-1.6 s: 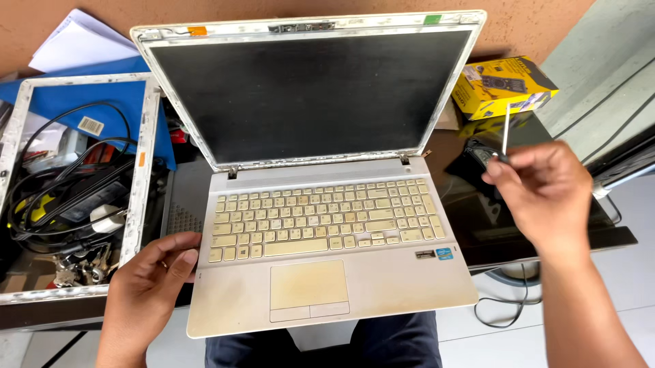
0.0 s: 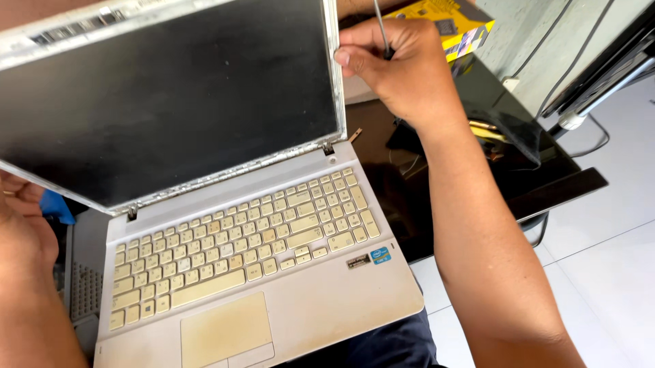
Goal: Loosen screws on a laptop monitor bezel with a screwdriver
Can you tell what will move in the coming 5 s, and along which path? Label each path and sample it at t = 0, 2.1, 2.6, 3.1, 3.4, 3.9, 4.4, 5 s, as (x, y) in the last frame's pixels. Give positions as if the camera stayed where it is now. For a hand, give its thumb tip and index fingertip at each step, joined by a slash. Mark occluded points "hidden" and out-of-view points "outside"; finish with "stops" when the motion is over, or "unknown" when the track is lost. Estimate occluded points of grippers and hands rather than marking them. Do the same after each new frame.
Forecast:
white laptop: (230, 189) (262, 179) (198, 186) (264, 147) (163, 189) (183, 172) (164, 187) (175, 180)
black-handled screwdriver: (388, 49) hidden hidden hidden (424, 31) (421, 43) (417, 46) (418, 48)
left hand: (5, 179)/(23, 183) outside/(53, 113) outside/(80, 138) outside/(79, 146) (41, 123)/(72, 146) (66, 123)/(83, 109) (67, 125)/(63, 151) (74, 116)/(90, 140)

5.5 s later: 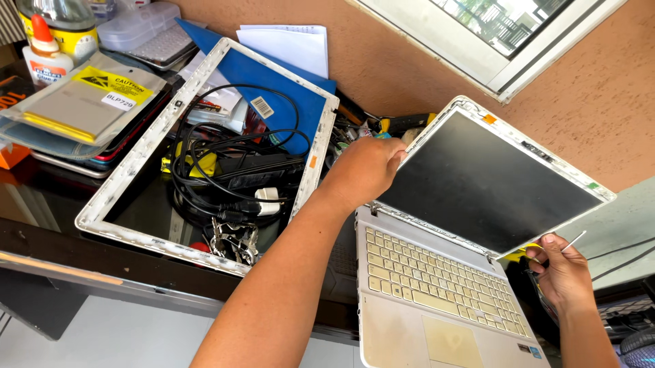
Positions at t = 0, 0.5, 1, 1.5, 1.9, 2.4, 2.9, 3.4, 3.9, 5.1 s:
black-handled screwdriver: (556, 255) (550, 260) (551, 262) (548, 262) (547, 260) (542, 261) (541, 261) (538, 258) (537, 260) (534, 276)
left hand: (398, 153)/(393, 166) (399, 153)/(393, 169) (383, 158)/(387, 163) (376, 169)/(384, 163) (379, 170)/(387, 162) (379, 170)/(383, 157) (385, 166)/(418, 160) (368, 169)/(376, 163) (371, 162)/(386, 167) (391, 159)/(407, 160)
right hand: (544, 235)/(544, 239) (537, 240)/(536, 244) (534, 242)/(533, 247) (534, 241)/(533, 245) (534, 241)/(532, 245) (531, 237)/(529, 246) (530, 236)/(528, 245) (528, 236)/(525, 247) (528, 239)/(526, 245) (544, 259)/(526, 254)

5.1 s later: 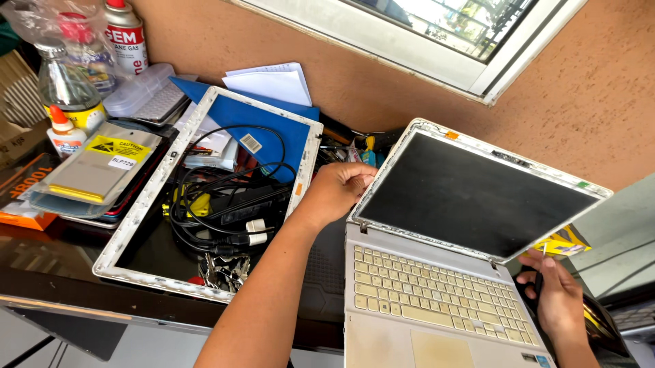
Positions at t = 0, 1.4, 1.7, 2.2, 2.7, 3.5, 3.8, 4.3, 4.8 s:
white laptop: (445, 254) (443, 254) (444, 257) (443, 260) (437, 255) (437, 255) (525, 277) (525, 277) (501, 275)
black-handled screwdriver: (539, 276) (541, 278) (544, 276) (555, 276) (598, 284) (571, 260) (606, 256) (654, 254) (654, 246)
left hand: (366, 177)/(382, 176) (363, 184)/(377, 179) (366, 185)/(378, 180) (360, 187)/(374, 184) (354, 187)/(361, 181) (337, 178)/(340, 173) (379, 122)/(374, 127) (614, 177)/(614, 190) (594, 185)/(614, 201)
right hand: (547, 258)/(529, 254) (548, 271)/(533, 265) (552, 270)/(535, 266) (562, 273)/(545, 267) (588, 267)/(575, 249) (570, 247)/(565, 231) (597, 251)/(602, 230) outside outside

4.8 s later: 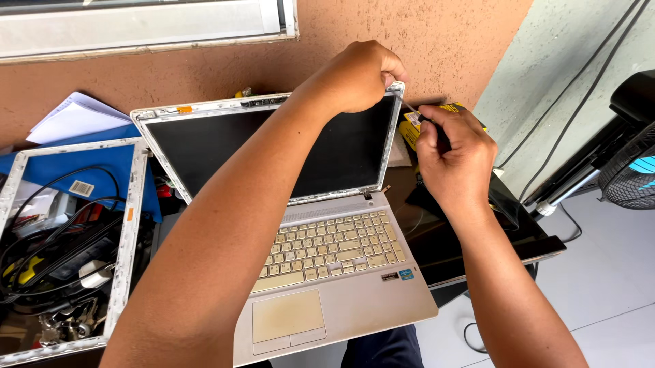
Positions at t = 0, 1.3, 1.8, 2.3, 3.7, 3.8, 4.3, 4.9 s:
black-handled screwdriver: (426, 121) (420, 118) (424, 112) (422, 115) (410, 106) (415, 107) (411, 108) (411, 100)
left hand: (373, 79)/(406, 86) (383, 79)/(394, 83) (377, 82)/(402, 81) (375, 86)/(397, 93) (369, 88)/(388, 63) (370, 86)/(389, 66) (375, 85)/(392, 74) (377, 84)/(388, 87)
right hand: (430, 125)/(422, 109) (424, 118)/(418, 107) (428, 116)/(431, 108) (427, 118)/(428, 112) (424, 114)/(416, 116) (430, 116)/(419, 105) (399, 116)/(416, 91) (417, 111)/(422, 86)

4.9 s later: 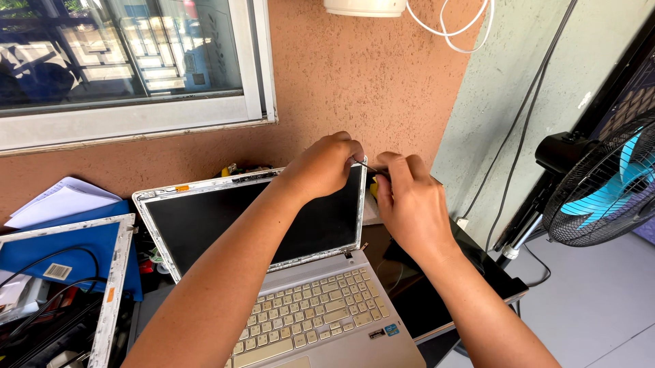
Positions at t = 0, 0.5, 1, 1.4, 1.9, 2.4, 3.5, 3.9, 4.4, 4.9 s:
white laptop: (291, 270) (291, 272) (292, 273) (291, 276) (297, 272) (281, 284) (281, 284) (281, 284) (281, 284) (263, 287)
black-handled screwdriver: (377, 172) (383, 174) (383, 177) (381, 176) (434, 218) (433, 237) (456, 237) (458, 229) (289, 256) (170, 229)
black tool pouch: (468, 259) (468, 259) (468, 259) (468, 259) (468, 259) (420, 245) (435, 234) (436, 236) (426, 248) (426, 248)
left hand: (348, 159)/(357, 161) (345, 154)/(353, 166) (347, 153)/(353, 167) (348, 157)/(353, 169) (358, 163)/(355, 165) (386, 224)/(384, 217) (396, 232)/(390, 227) (351, 277)/(353, 278) (103, 233)/(93, 220) (170, 205)/(149, 180)
right hand: (382, 180)/(383, 161) (386, 183)/(384, 160) (387, 178)/(388, 169) (392, 182)/(383, 174) (442, 226)/(426, 213) (408, 257)/(424, 226) (450, 241)/(454, 235) (446, 245)/(459, 226) (298, 261)/(289, 248) (172, 229)/(162, 221)

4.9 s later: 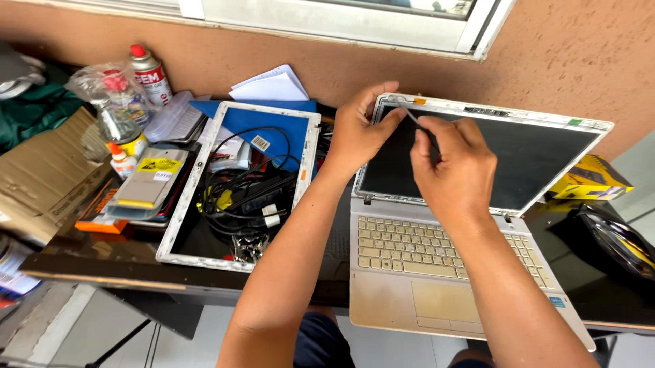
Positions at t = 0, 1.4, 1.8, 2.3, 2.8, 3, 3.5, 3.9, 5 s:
white laptop: (450, 215) (445, 213) (444, 215) (436, 215) (436, 212) (439, 212) (439, 212) (437, 212) (441, 220)
black-handled screwdriver: (426, 131) (411, 127) (400, 121) (391, 114) (401, 125) (402, 120) (397, 115) (397, 117) (491, 173)
left hand: (399, 111)/(392, 82) (401, 111)/(396, 85) (397, 115)/(394, 82) (395, 113)/(391, 93) (391, 107)/(388, 94) (393, 107)/(393, 92) (395, 108)/(394, 95) (398, 106)/(395, 94) (407, 102)/(391, 101)
right hand: (425, 131)/(423, 121) (414, 128)/(414, 123) (401, 128)/(410, 133) (403, 124)/(397, 125) (390, 132)/(403, 114) (405, 123)/(409, 128) (400, 129)/(396, 117) (401, 125)/(402, 117) (493, 177)/(485, 167)

